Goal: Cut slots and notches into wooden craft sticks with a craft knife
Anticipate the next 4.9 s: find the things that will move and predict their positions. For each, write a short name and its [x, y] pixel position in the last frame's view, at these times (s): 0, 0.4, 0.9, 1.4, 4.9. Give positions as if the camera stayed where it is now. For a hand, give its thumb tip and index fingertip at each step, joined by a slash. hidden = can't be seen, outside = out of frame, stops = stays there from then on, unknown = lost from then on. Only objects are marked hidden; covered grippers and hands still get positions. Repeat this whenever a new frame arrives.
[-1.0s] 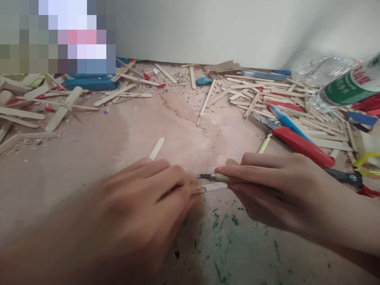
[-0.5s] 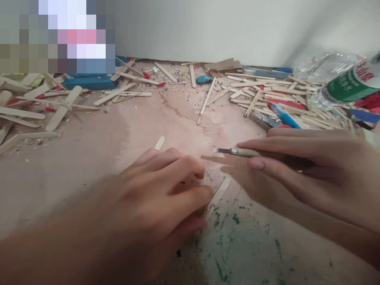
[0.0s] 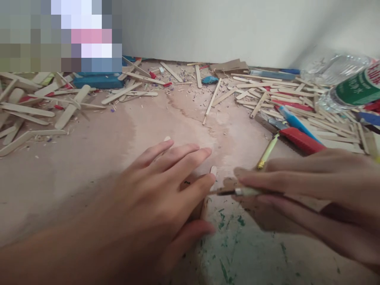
craft knife with pale handle: [249, 192] [237, 204] [228, 207] [237, 204] [243, 164]
left hand: [200, 208]/[212, 182] [205, 217]/[216, 175] [206, 217]/[217, 175] [207, 215]/[221, 175] [204, 243]/[193, 248]
right hand: [262, 190]/[232, 182] [252, 210]/[218, 203] [239, 213]/[218, 215] [244, 204]/[214, 210] [240, 166]/[223, 177]

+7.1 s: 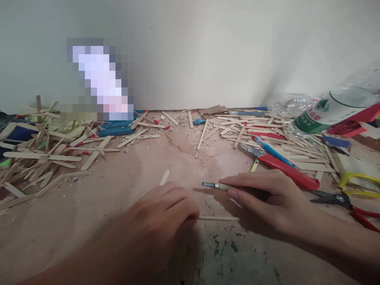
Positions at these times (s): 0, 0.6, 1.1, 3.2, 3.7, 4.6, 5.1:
craft knife with pale handle: [228, 188] [229, 184] [240, 157] hidden hidden [231, 217] [226, 219]
left hand: [181, 205]/[191, 227] [181, 213]/[191, 233] [180, 208]/[188, 229] [182, 213]/[195, 234] [188, 214]/[185, 244] [180, 229]/[183, 255] [189, 230]/[189, 258]
right hand: [224, 186]/[212, 190] [227, 185]/[214, 185] [251, 170]/[225, 165] unknown

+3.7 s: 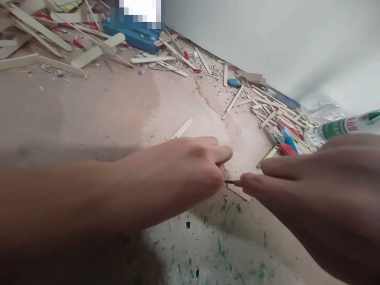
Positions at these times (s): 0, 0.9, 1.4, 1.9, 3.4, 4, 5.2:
left hand: [202, 172]/[194, 197] [191, 183]/[191, 205] [201, 186]/[195, 209] [195, 181]/[189, 208] [205, 184]/[186, 209] [200, 188]/[182, 208] [206, 182]/[184, 208]

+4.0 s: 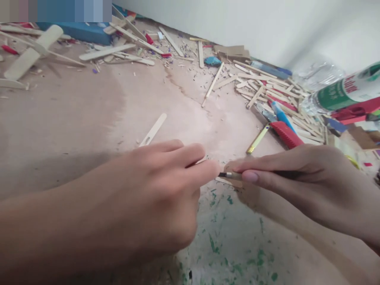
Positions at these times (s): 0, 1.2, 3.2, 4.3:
notched wooden craft stick: [220, 180] [219, 175] [212, 175] [211, 175]
left hand: [185, 186]/[169, 210] [188, 180]/[171, 210] [187, 181]/[169, 212] [185, 174]/[170, 206]
right hand: [236, 173]/[226, 183] [237, 180]/[226, 188] [250, 187]/[228, 178] [268, 184]/[232, 179]

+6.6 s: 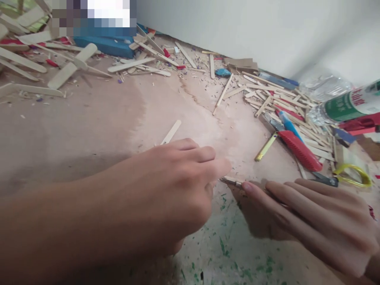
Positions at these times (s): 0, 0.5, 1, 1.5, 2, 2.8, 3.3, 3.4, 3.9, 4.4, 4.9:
craft knife with pale handle: [239, 184] [245, 187] [238, 182] [245, 183] [245, 187] [247, 185] [234, 181] [236, 181] [246, 184] [234, 181] [241, 187]
left hand: [188, 195]/[181, 215] [192, 186]/[192, 207] [197, 178]/[197, 203] [195, 184]/[189, 208] [190, 186]/[191, 205] [194, 186]/[188, 209] [212, 179]/[196, 199] [210, 178]/[196, 198] [211, 181]/[193, 199] [215, 178]/[192, 200] [204, 178]/[197, 196]
right hand: [270, 208]/[245, 184] [250, 191]/[222, 182] [260, 193]/[230, 181] [248, 190]/[219, 178] [250, 195]/[220, 179] [252, 190]/[222, 181] [257, 192]/[235, 178] [259, 192]/[230, 182] [250, 184]/[220, 181] [253, 190]/[237, 176] [256, 193]/[230, 192]

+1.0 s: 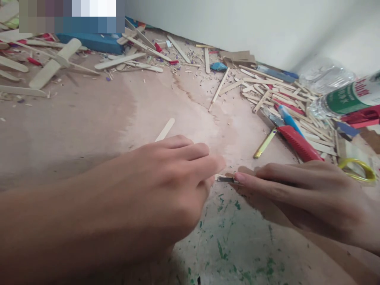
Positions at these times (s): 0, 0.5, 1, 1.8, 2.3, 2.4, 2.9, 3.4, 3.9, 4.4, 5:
craft knife with pale handle: [236, 180] [243, 182] [243, 186] [245, 184] [232, 180] [234, 180] [244, 183] [232, 180] [238, 186] [232, 183] [232, 179]
left hand: [192, 179]/[193, 204] [190, 185]/[185, 209] [185, 187]/[187, 206] [189, 187]/[184, 210] [207, 179]/[192, 199] [205, 178]/[192, 199] [206, 182]/[189, 200] [210, 178]/[188, 201] [199, 178]/[193, 197] [200, 179]/[187, 203] [197, 181]/[186, 206]
right hand: [259, 192]/[228, 180] [246, 190]/[216, 178] [249, 194]/[216, 178] [250, 190]/[219, 180] [256, 191]/[232, 177] [258, 191]/[228, 181] [248, 183]/[217, 180] [252, 189]/[235, 175] [255, 192]/[228, 192] [253, 205]/[235, 182] [267, 197]/[237, 178]

